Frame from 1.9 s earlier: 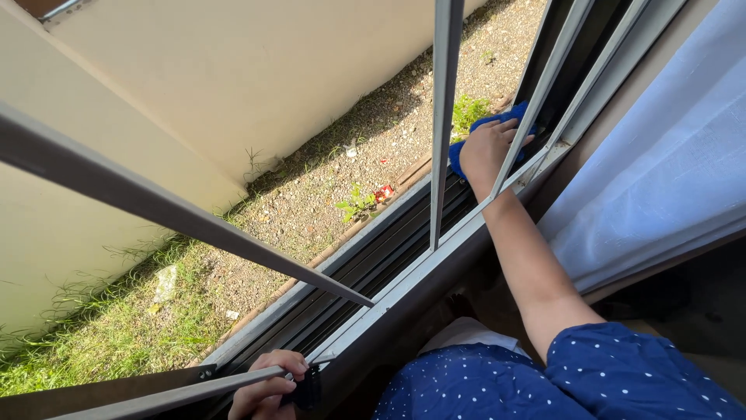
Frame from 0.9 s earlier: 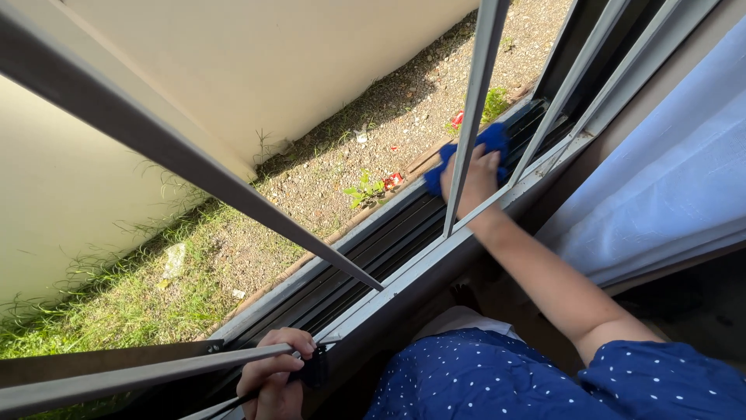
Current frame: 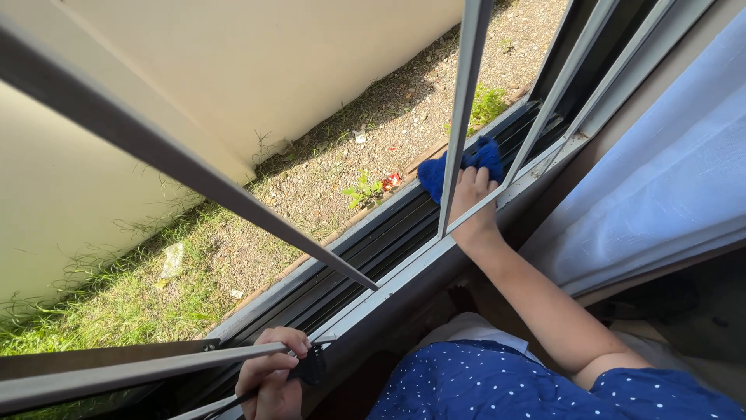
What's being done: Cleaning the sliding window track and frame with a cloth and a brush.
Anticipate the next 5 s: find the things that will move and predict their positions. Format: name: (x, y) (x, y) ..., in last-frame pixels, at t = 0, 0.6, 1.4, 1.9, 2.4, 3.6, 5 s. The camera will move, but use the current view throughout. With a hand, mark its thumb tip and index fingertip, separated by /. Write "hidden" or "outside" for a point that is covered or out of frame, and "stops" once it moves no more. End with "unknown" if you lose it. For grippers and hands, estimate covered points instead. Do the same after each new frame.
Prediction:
blue cleaning cloth: (462, 167) (398, 213) (356, 246) (266, 334) (241, 353) (236, 331) (304, 298)
black brush with pointed handle: (303, 366) (303, 369) (274, 404) outside outside outside outside
left hand: (282, 365)/(295, 366) (286, 366)/(296, 368) (265, 402)/(292, 388) outside outside outside (265, 392)/(271, 371)
right hand: (447, 199)/(459, 179) (393, 228)/(394, 223) (370, 265)/(355, 240) (287, 323)/(259, 337) (261, 341)/(233, 351) (247, 341)/(245, 328) (324, 293)/(286, 300)

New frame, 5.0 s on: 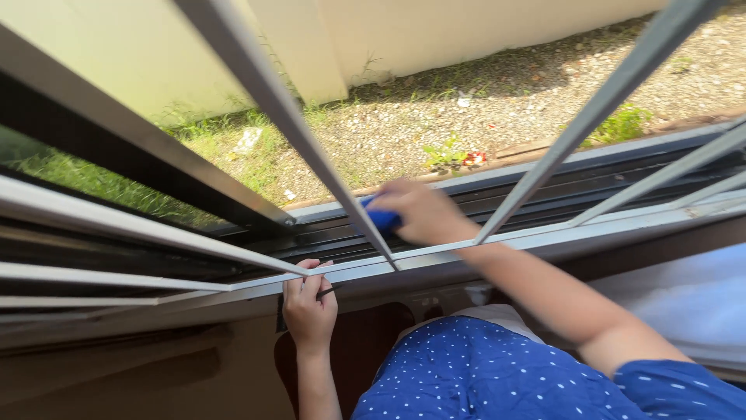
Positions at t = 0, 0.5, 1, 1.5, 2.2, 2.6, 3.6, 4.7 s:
blue cleaning cloth: (382, 216) (594, 134) (608, 169) (591, 179) (555, 250) (557, 251) (490, 250) (484, 245)
black brush with pointed handle: (305, 299) (321, 302) (436, 329) (527, 310) (613, 269) (605, 228) (587, 127) hidden
left hand: (317, 278)/(329, 264) (319, 288)/(331, 275) (455, 315)/(458, 317) (547, 294)/(548, 289) (570, 266)/(540, 238) (576, 269)/(528, 247) (505, 288)/(499, 267) (479, 289)/(483, 266)
right hand: (402, 221)/(367, 210) (608, 151)/(595, 122) (641, 177)/(622, 156) (621, 185)/(596, 166) (609, 276)/(610, 268) (572, 295)/(561, 278) (594, 110)/(594, 122) (646, 125)/(648, 123)

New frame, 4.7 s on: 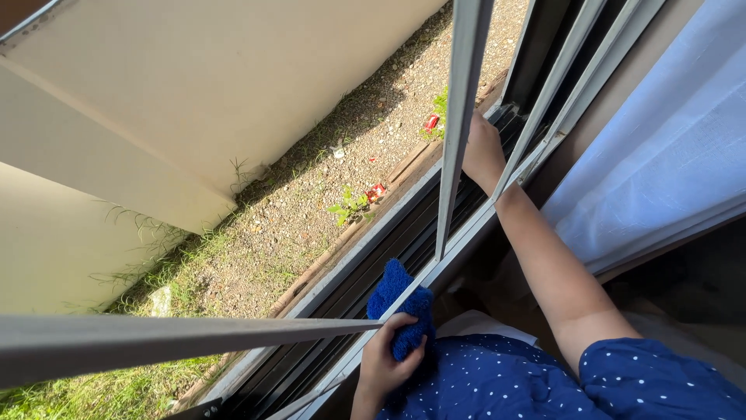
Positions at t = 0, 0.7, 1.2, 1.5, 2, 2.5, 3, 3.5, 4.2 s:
black brush with pointed handle: hidden (495, 79) (471, 104) (484, 115) (482, 115) (478, 116) (467, 125) (500, 107) (504, 109)
right hand: (455, 131)/(456, 129) (491, 99)/(497, 95) (481, 111)/(471, 101) (507, 123)/(488, 107) (491, 126)/(472, 120) (467, 113)/(461, 122) (471, 127)/(457, 135) (501, 125)/(488, 117) (504, 123)/(498, 112)

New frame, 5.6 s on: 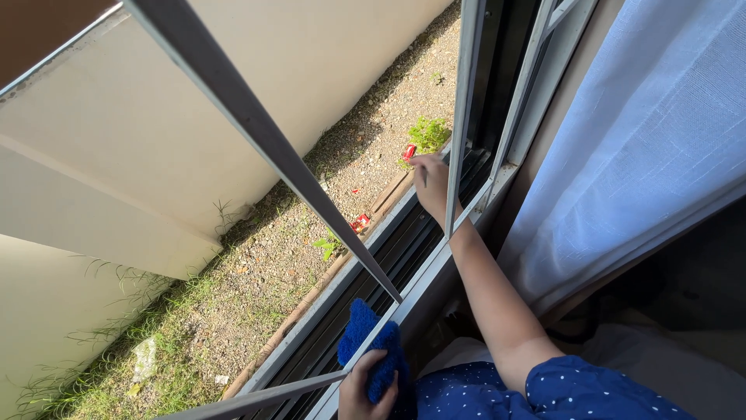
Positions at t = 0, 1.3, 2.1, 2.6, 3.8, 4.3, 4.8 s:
blue cleaning cloth: (373, 343) (397, 140) (338, 306) (448, 185) (414, 384) (453, 294) (423, 364)
black brush with pointed handle: (422, 173) (536, 242) (496, 248) (526, 235) (395, 239) (402, 243) (376, 305)
left hand: (398, 377)/(385, 353) (407, 152)/(407, 140) (346, 326)/(344, 307) (445, 201)/(461, 180) (432, 386)/(429, 394) (414, 266)/(416, 269) (383, 332)/(393, 319)
right hand: (417, 164)/(407, 161) (553, 272)/(535, 270) (510, 267)/(498, 261) (535, 245)/(529, 239) (402, 210)/(396, 221) (397, 213)/(401, 224) (442, 305)/(420, 289)

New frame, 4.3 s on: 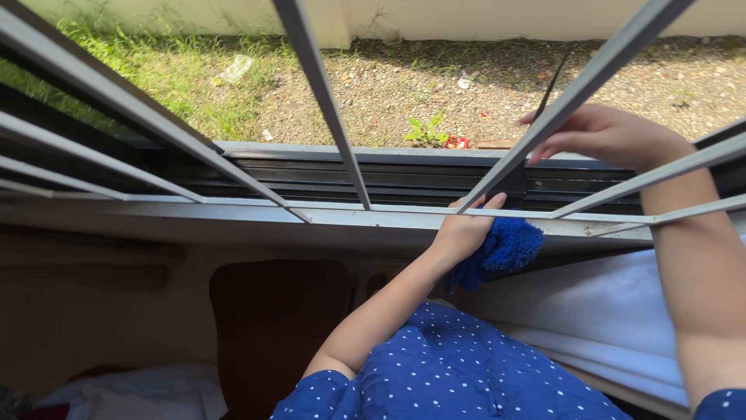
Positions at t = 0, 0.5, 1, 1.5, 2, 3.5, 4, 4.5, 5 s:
blue cleaning cloth: (501, 250) (425, 262) (253, 293) (209, 286) (231, 282) (214, 286) (214, 286) (223, 284) (215, 286)
black brush with pointed handle: (514, 173) (441, 191) (273, 169) (189, 178) (368, 187) (148, 176) (181, 171) (230, 176) (212, 177)
left hand: (503, 198)/(494, 204) (425, 213)/(439, 214) (258, 262)/(266, 233) (206, 254)/(180, 216) (240, 252)/(202, 211) (222, 255)/(187, 215) (220, 255)/(184, 215) (235, 252)/(193, 214) (225, 255)/(190, 215)
right hand: (544, 145)/(531, 158) (481, 248)/(478, 220) (275, 172)/(283, 167) (188, 185)/(198, 179) (370, 197)/(362, 190) (156, 191)/(131, 173) (187, 189)/(187, 176) (240, 194)/(234, 197) (219, 191)/(205, 174)

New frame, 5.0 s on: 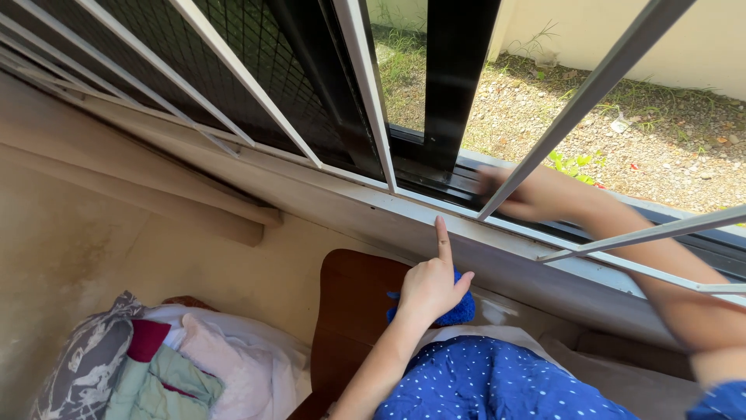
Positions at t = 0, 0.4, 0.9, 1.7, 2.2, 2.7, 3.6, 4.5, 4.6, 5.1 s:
blue cleaning cloth: (452, 303) (454, 303) (457, 303) (466, 303) (468, 305) (411, 268) (539, 302) outside outside (603, 344)
black brush with pointed handle: (484, 189) (422, 172) (605, 225) (674, 239) (539, 221) (445, 200) (685, 187) (725, 261) (691, 269) outside
left hand: (470, 274)/(437, 219) (470, 276)/(438, 219) (473, 274)/(441, 220) (481, 278)/(446, 220) (481, 276)/(444, 220) (380, 252)/(373, 248) (526, 310)/(498, 306) outside outside (580, 339)/(600, 325)
right hand: (489, 207)/(476, 183) (418, 186)/(416, 179) (611, 234)/(593, 232) (669, 239)/(661, 227) (535, 225)/(532, 219) (455, 205)/(437, 199) (677, 185)/(670, 170) (708, 266)/(697, 250) (678, 275)/(666, 265) outside

